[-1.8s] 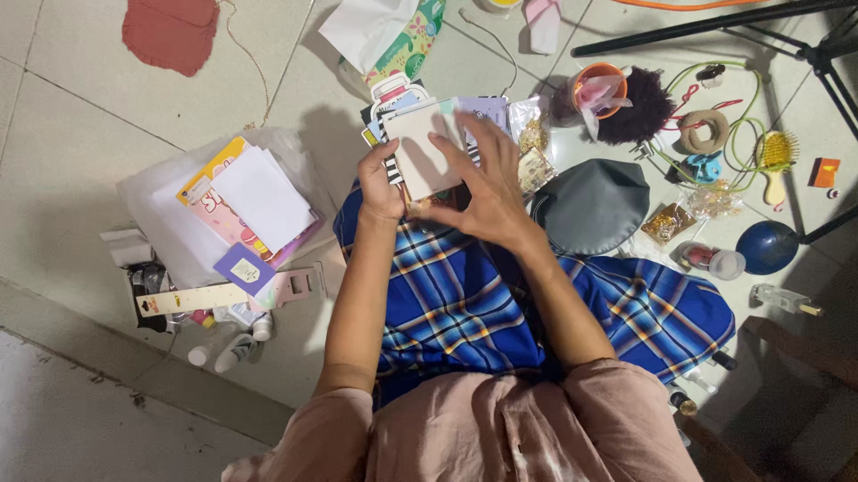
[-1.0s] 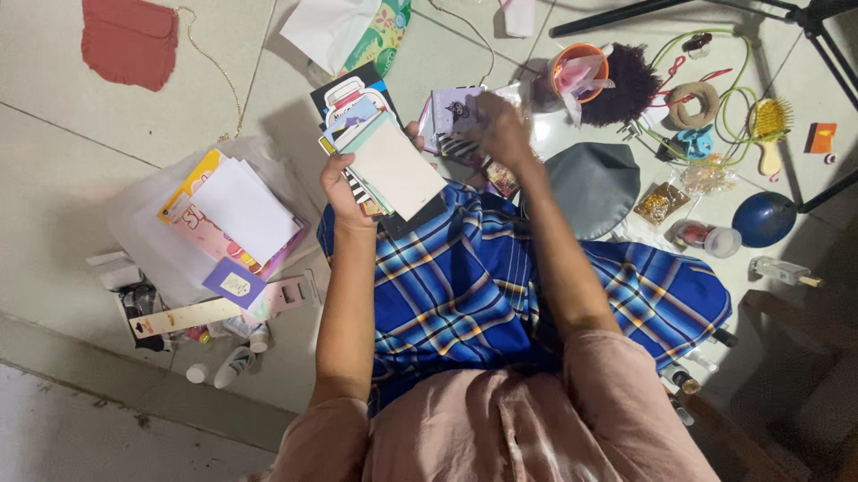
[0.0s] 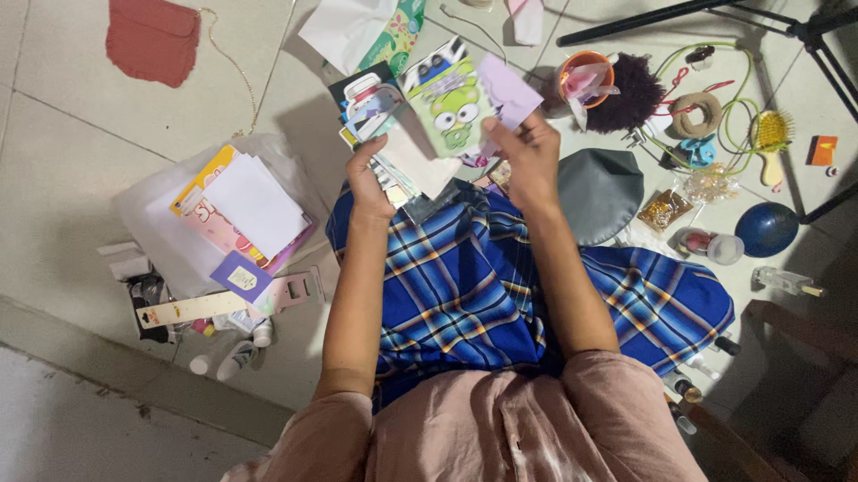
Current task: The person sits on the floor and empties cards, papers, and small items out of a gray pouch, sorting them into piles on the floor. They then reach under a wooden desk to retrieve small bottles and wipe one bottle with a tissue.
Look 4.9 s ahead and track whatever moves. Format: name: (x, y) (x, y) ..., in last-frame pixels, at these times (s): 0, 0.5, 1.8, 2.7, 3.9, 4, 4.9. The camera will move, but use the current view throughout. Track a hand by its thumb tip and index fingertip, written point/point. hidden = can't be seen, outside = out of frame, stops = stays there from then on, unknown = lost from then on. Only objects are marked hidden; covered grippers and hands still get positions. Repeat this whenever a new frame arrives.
stack of assorted cards: (391, 141) (394, 135) (383, 141) (392, 161) (418, 179) (421, 179) (694, 189)
green frog card: (449, 104) (411, 138) (385, 182) hidden hidden hidden hidden
purple cartoon card: (508, 91) (453, 119) (403, 138) hidden hidden hidden hidden
plain white card: hidden hidden (491, 89) (400, 183) (424, 186) (428, 187) (665, 209)
brown patterned card: (516, 173) (516, 173) (516, 173) (516, 173) (515, 161) (520, 149) (678, 201)
gray zip pouch: (597, 194) (597, 194) (597, 194) (597, 194) (597, 194) (597, 194) (578, 210)
left hand: (382, 140)/(399, 116) (394, 143)/(406, 122) (367, 155)/(386, 95) (377, 174)/(397, 140) (408, 189)/(432, 138) (412, 187)/(439, 144) (623, 160)/(624, 147)
right hand: (487, 123)/(494, 104) (469, 124)/(468, 119) (504, 106)/(503, 99) (386, 237)/(425, 146) (533, 165)/(539, 159) (544, 161)/(544, 151) (689, 204)/(702, 194)

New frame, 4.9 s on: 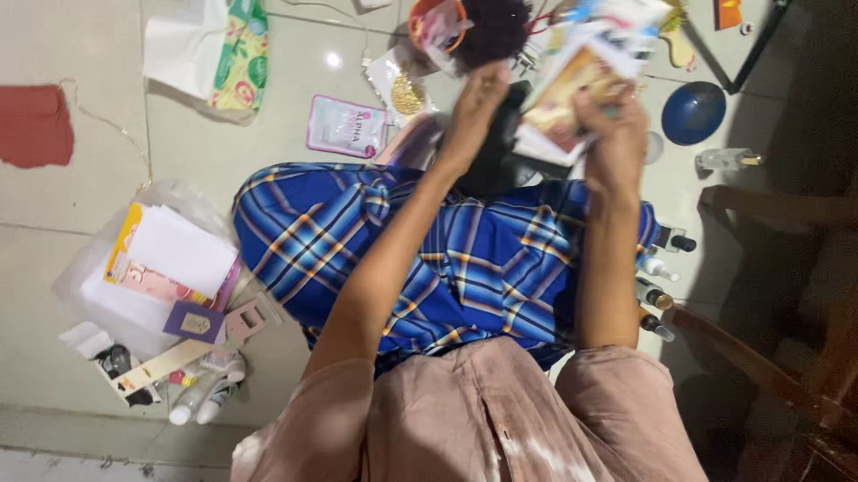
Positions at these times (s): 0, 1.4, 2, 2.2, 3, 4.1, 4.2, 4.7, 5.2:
stack of assorted cards: (583, 83) (528, 139) (501, 114) hidden hidden hidden hidden hidden hidden
gray zip pouch: (499, 145) (480, 112) (485, 130) (494, 136) (502, 139) (493, 144) (489, 135) (488, 159) (477, 145)
left hand: (505, 77)/(507, 65) (511, 140)/(512, 123) (450, 131)/(447, 105) (462, 133)/(457, 119) (467, 150)/(469, 118) (459, 89)/(458, 40) (469, 85)/(466, 52) (477, 108)/(482, 82) (442, 81)/(442, 66)
right hand: (582, 100)/(594, 85) (515, 142)/(529, 129) (508, 138)/(528, 112) (500, 134)/(521, 109) (474, 128)/(498, 89) (533, 167)/(535, 128) (566, 129)/(558, 110) (548, 113)/(532, 89) (563, 95)/(558, 93)

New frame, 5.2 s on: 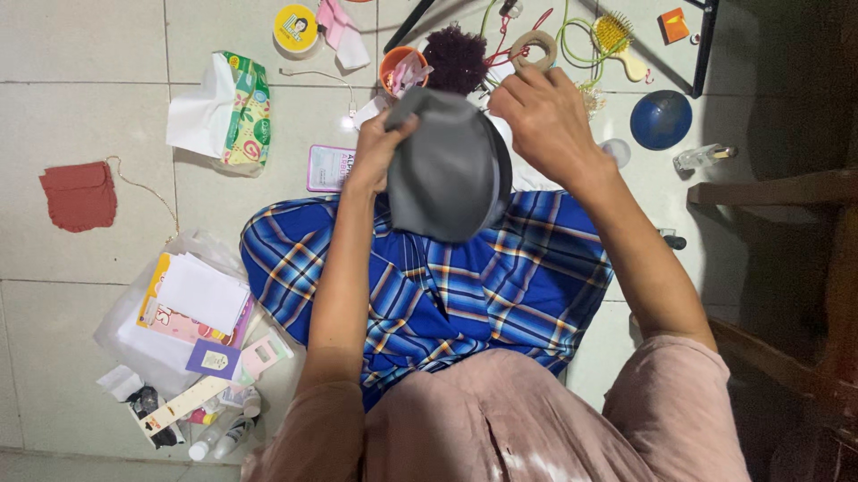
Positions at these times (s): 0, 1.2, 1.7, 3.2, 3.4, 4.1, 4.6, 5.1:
gray zip pouch: (448, 166) (405, 125) (433, 146) (490, 156) stops
gold chain packet on white card: (367, 114) (367, 114) (367, 114) (367, 114) (367, 114) (328, 110) stops
pink and white cloth: (342, 35) (342, 35) (342, 35) (258, 149) (265, 153) stops
left hand: (412, 116)/(414, 105) (340, 115)/(373, 107) (352, 144)/(376, 140) (304, 133)/(292, 120) (383, 131)/(365, 133) (314, 116)/(306, 113) (357, 132)/(322, 134) (362, 132)/(317, 139)
right hand: (509, 109)/(503, 108) (457, 168)/(479, 117) (496, 144)/(500, 127) (495, 136)/(499, 115) (495, 142)/(500, 124) (488, 150)/(494, 130) stops

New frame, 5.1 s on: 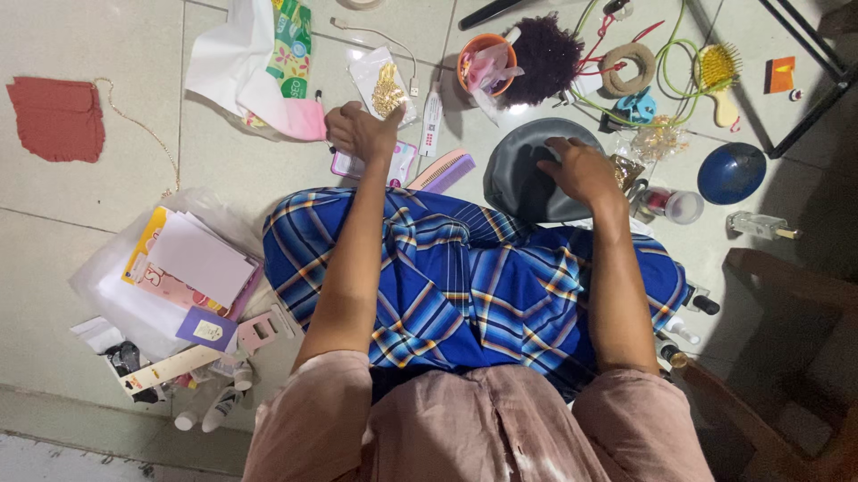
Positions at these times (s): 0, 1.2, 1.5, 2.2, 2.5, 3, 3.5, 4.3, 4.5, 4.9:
gold chain packet on white card: (383, 88) (381, 54) (421, 62) (475, 64) (491, 55) (496, 48) (570, 18) (494, 47) (527, 27) (422, 100)
sheer pink ribbon bow: (491, 71) (491, 71) (491, 71) (491, 71) (491, 71) (491, 71) (489, 77) (473, 67) (478, 71) (492, 79)
left hand: (403, 107)/(350, 103) (401, 97)/(385, 65) (419, 98)/(411, 70) (426, 73)/(440, 55) (447, 59)/(451, 46) (436, 60)/(444, 32) (498, 86)/(483, 46) (497, 94)/(505, 76) (489, 102)/(495, 82) (386, 84)/(357, 73)
right hand: (539, 164)/(548, 143) (538, 169)/(546, 145) (536, 171)/(544, 147) (532, 170)/(539, 146) (528, 172)/(535, 148) (520, 85)/(544, 39) (571, 25)/(575, 14) (505, 59)/(494, 45) (533, 43)/(537, 19) (440, 130)/(455, 98)

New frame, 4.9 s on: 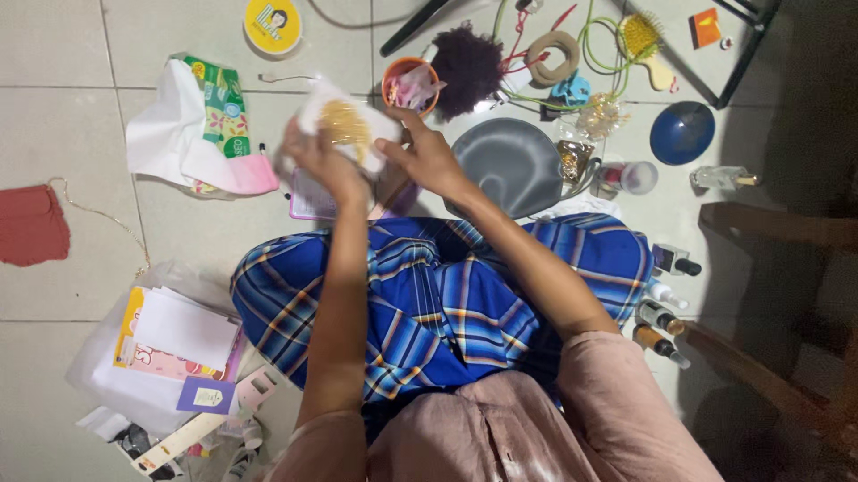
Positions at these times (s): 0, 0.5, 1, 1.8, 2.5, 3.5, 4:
gold chain packet on white card: (346, 126) (300, 146) stops
fuzzy maroon scrunchie: (465, 70) (465, 70) (504, 33) (381, 149) (400, 129) (269, 92) (271, 98)
white charger plug: (515, 80) (515, 80) (515, 80) (515, 80) hidden (508, 92) (468, 104)
left hand: (321, 116)/(292, 112) (311, 152)/(263, 155) (332, 145)/(307, 128) (336, 144)/(345, 140) (342, 130)/(349, 142) (283, 128)/(260, 107) (304, 143)/(300, 134)
right hand: (383, 148)/(392, 114) (478, 113)/(464, 70) (516, 56)/(517, 36) (418, 137)/(406, 111) (459, 97)/(458, 82) (495, 90)/(520, 75) (442, 115)/(482, 77)

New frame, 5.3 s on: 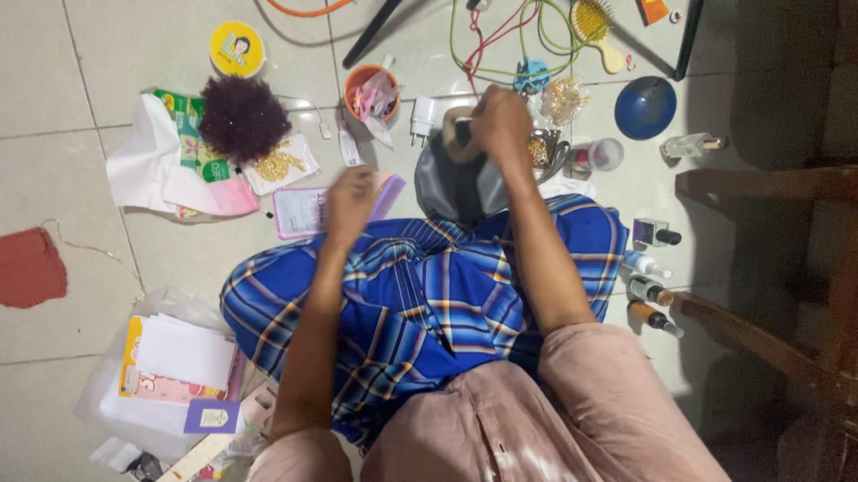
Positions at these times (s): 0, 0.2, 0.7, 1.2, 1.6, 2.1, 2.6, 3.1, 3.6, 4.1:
tan hair tie: (463, 135) (412, 187) (353, 163) (333, 131) stops
small dark hair clip: hidden hidden hidden hidden (473, 11) (461, 13) (378, 86) (382, 93) stops
sheer pink ribbon bow: (375, 100) (375, 100) (375, 100) (375, 100) (377, 91) (388, 87) (366, 89) (364, 97) stops
left hand: (374, 177)/(370, 166) (405, 174)/(406, 170) (326, 154)/(330, 145) (380, 160)/(371, 143) (372, 120)/(369, 103) (387, 98)/(384, 76) (366, 97)/(359, 87) (360, 100)/(330, 67) (391, 109)/(394, 117) (382, 110)/(373, 115)
right hand: (478, 115)/(483, 105) (419, 172)/(423, 157) (387, 161)/(393, 146) (433, 137)/(441, 124) (478, 5)/outside (460, 21)/outside (389, 103)/(385, 85) (513, 64)/(516, 48) (552, 76)/(555, 68) (503, 67)/(519, 52)

